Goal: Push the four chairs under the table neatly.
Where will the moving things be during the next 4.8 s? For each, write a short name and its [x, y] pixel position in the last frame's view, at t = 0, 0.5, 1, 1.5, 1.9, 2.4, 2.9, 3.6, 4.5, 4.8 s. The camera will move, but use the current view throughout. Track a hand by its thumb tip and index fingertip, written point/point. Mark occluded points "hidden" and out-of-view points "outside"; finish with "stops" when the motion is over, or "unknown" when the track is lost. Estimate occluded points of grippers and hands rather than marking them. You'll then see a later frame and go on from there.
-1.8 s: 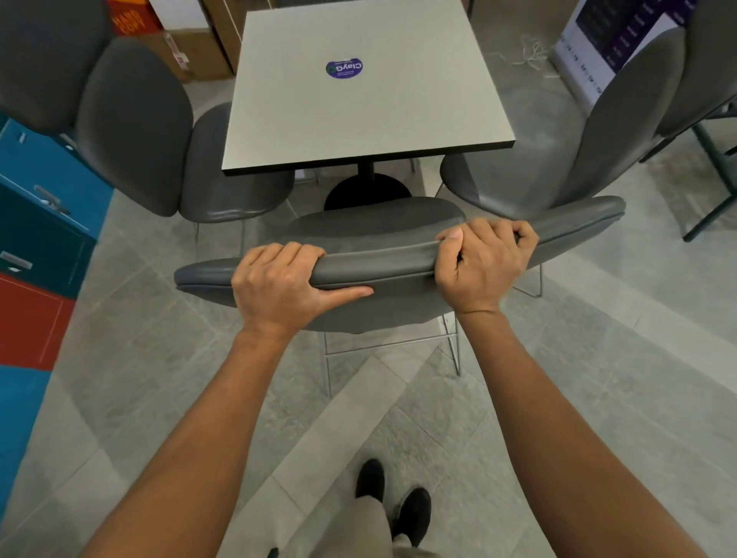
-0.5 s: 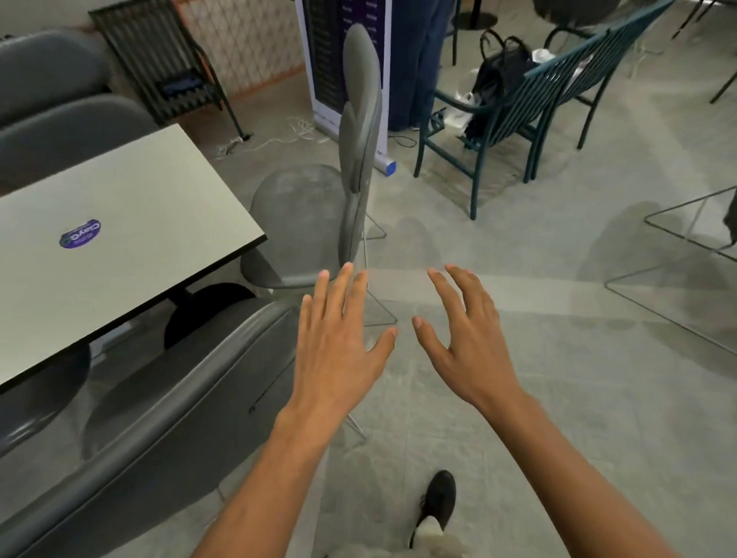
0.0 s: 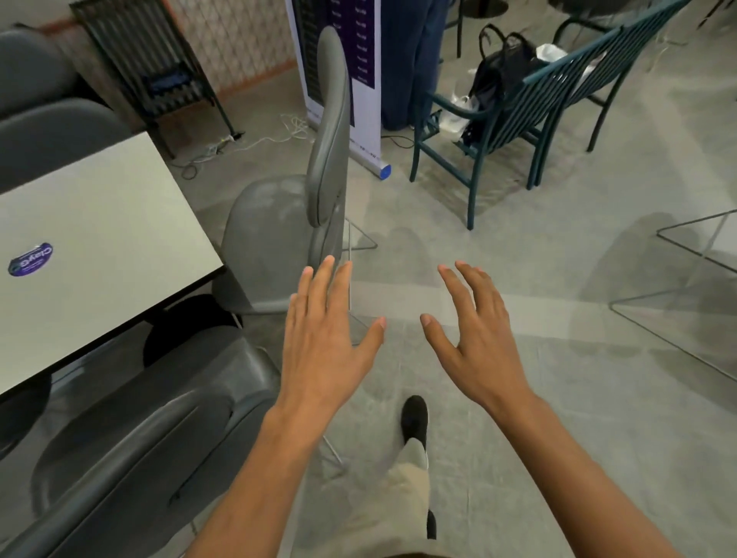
gray padded chair: [317, 207] [317, 207] [317, 207] [317, 207] [317, 207] [311, 198] [303, 191] [273, 181] [264, 172] [271, 175]
left hand: [381, 314]/[340, 256] [385, 168]/[351, 133] [377, 104]/[341, 85] [371, 81]/[335, 69] [348, 80]/[311, 78] [348, 77]/[322, 111] [332, 63]/[317, 93] [279, 43]/[276, 72] [276, 36]/[275, 63] [291, 38]/[283, 73]
right hand: [428, 315]/[446, 268] [416, 168]/[426, 134] [404, 97]/[402, 69] [392, 53]/[378, 35] [348, 52]/[331, 39] [321, 48]/[330, 60] [304, 40]/[314, 44] [243, 26]/[252, 40] [236, 15]/[249, 26] [250, 20]/[255, 32]

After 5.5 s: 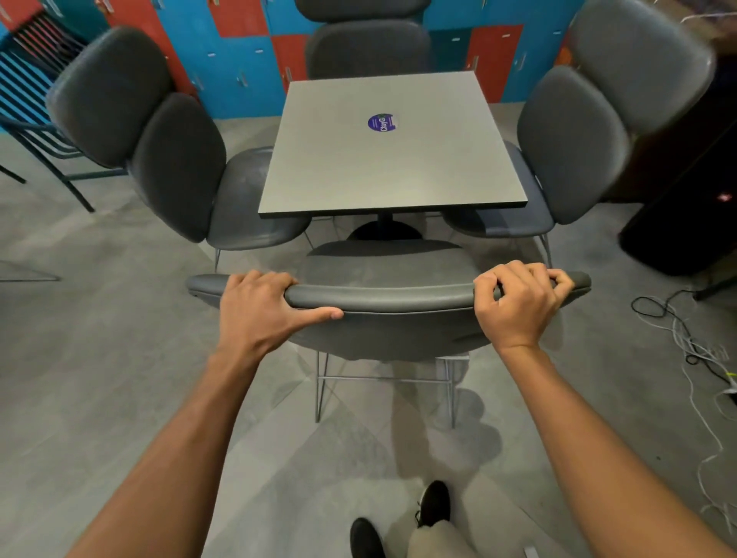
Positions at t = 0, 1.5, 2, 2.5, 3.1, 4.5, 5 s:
gray padded chair: [184, 170] [184, 170] [184, 170] [184, 170] [184, 170] [184, 170] [195, 153]
gray padded chair: [391, 311] [390, 307] [85, 69] stops
left hand: [337, 307]/[297, 298] [320, 307]/[300, 277] [150, 291]/[141, 266] [19, 258]/[17, 237] [2, 131]/outside [94, 35]/[111, 37] [113, 37]/[118, 50]
right hand: [503, 271]/[494, 287] [443, 272]/[433, 274] [197, 262]/[195, 246] [49, 216]/[51, 203] [7, 106]/[21, 94] [73, 56]/[105, 65] [81, 59]/[102, 76]

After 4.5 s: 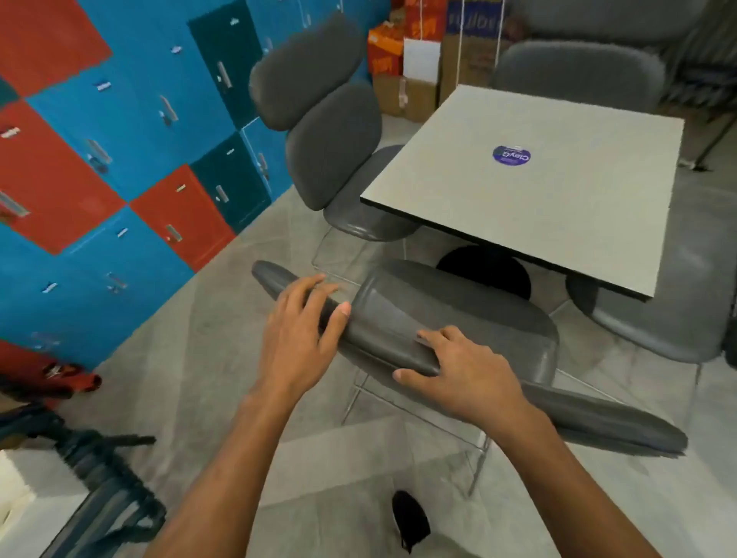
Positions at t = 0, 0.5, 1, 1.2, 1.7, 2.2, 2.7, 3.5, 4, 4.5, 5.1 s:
gray padded chair: [432, 345] [426, 347] [420, 342] [416, 347] [419, 347] [414, 343] [417, 320] [414, 324] [413, 328] [419, 330] [411, 330]
left hand: [341, 304]/[334, 287] [339, 285]/[322, 305] [337, 283]/[319, 301] [331, 295]/[315, 311] [333, 283]/[317, 299] [331, 273]/[321, 288] [342, 242]/[331, 262] [338, 250]/[323, 276] [335, 257]/[321, 282] [337, 253]/[325, 278] [324, 283]/[338, 265]
right hand: [394, 364]/[414, 325] [378, 360]/[431, 347] [376, 356]/[433, 347] [365, 369]/[428, 377] [367, 360]/[430, 377] [361, 351]/[423, 366] [373, 312]/[431, 331] [369, 324]/[427, 342] [367, 330]/[428, 342] [372, 326]/[430, 341] [368, 322]/[424, 332]

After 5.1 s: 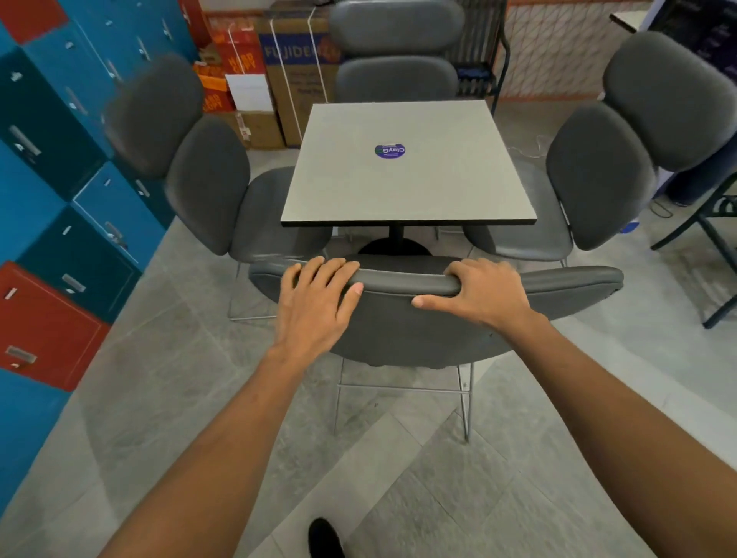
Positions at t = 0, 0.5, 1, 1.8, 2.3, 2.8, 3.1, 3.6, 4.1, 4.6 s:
left hand: [353, 284]/[350, 266] [365, 289]/[328, 272] [387, 297]/[343, 281] [400, 304]/[350, 295] [383, 287]/[332, 280] [371, 296]/[348, 274] [297, 289]/[293, 259] [156, 298]/[132, 258] [95, 247]/[76, 220] [76, 191]/[65, 171]
right hand: [418, 296]/[454, 287] [432, 253]/[455, 284] [485, 261]/[492, 286] [499, 269]/[505, 291] [482, 262]/[485, 284] [469, 269]/[470, 291] [360, 271]/[363, 276] [179, 273]/[191, 248] [130, 224]/[150, 201] [100, 164]/[124, 148]

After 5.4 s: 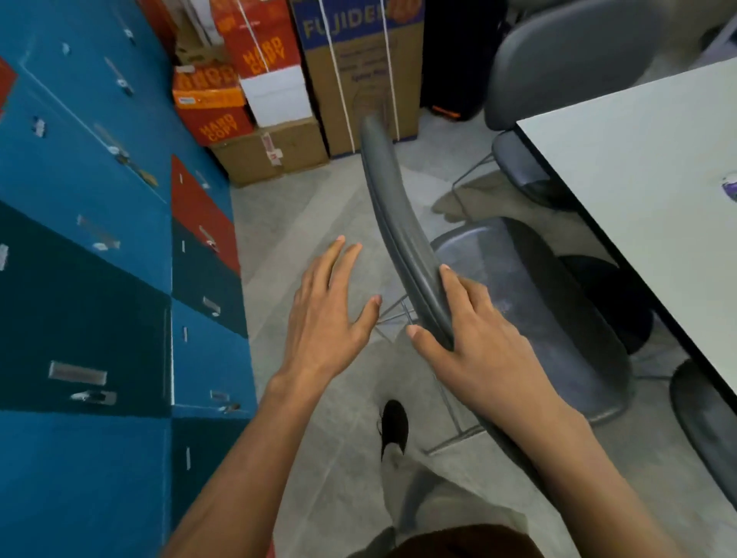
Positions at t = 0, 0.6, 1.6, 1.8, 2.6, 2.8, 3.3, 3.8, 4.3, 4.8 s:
gray padded chair: [466, 299] [466, 299] [473, 302] [476, 305] [486, 303] [494, 303] [502, 307] [498, 309] [507, 329] [507, 329]
left hand: [376, 295]/[354, 244] [407, 142]/[421, 123] [407, 168]/[383, 187] [411, 168]/[384, 180] [417, 150]/[394, 163] [427, 144]/[402, 158] [440, 134]/[417, 151] [419, 155]/[399, 167] [373, 166]/[403, 150] [317, 79]/[335, 41]
right hand: [411, 325]/[447, 261] [384, 206]/[426, 184] [389, 241]/[447, 259] [395, 253]/[454, 288] [412, 241]/[457, 284] [422, 239]/[467, 283] [436, 231]/[483, 274] [405, 238]/[459, 279] [380, 220]/[444, 227] [310, 75]/[351, 56]

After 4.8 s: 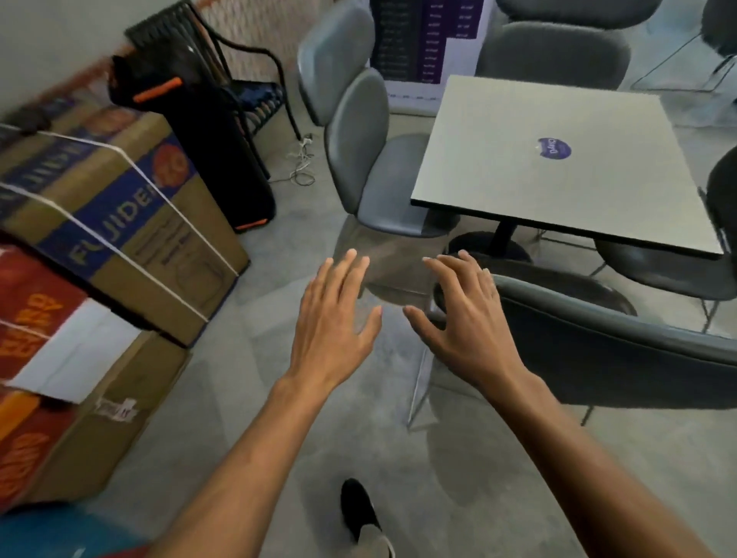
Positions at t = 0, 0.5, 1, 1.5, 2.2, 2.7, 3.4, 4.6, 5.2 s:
gray padded chair: [363, 144] [363, 144] [363, 144] [363, 144] [363, 144] [363, 144] [363, 144] [387, 124] [381, 123]
left hand: [378, 306]/[360, 256] [256, 269]/[235, 232] [220, 173]/[205, 143] [225, 103]/[218, 77] [257, 43]/[258, 25] [308, 8]/outside [336, 5]/outside [372, 4]/[374, 17] [360, 1]/[359, 15]
right hand: [405, 309]/[427, 258] [284, 261]/[306, 221] [246, 164]/[266, 140] [236, 96]/[256, 81] [260, 30]/[280, 17] outside [307, 12]/[323, 18] [333, 19]/[343, 40] [334, 22]/[331, 40]

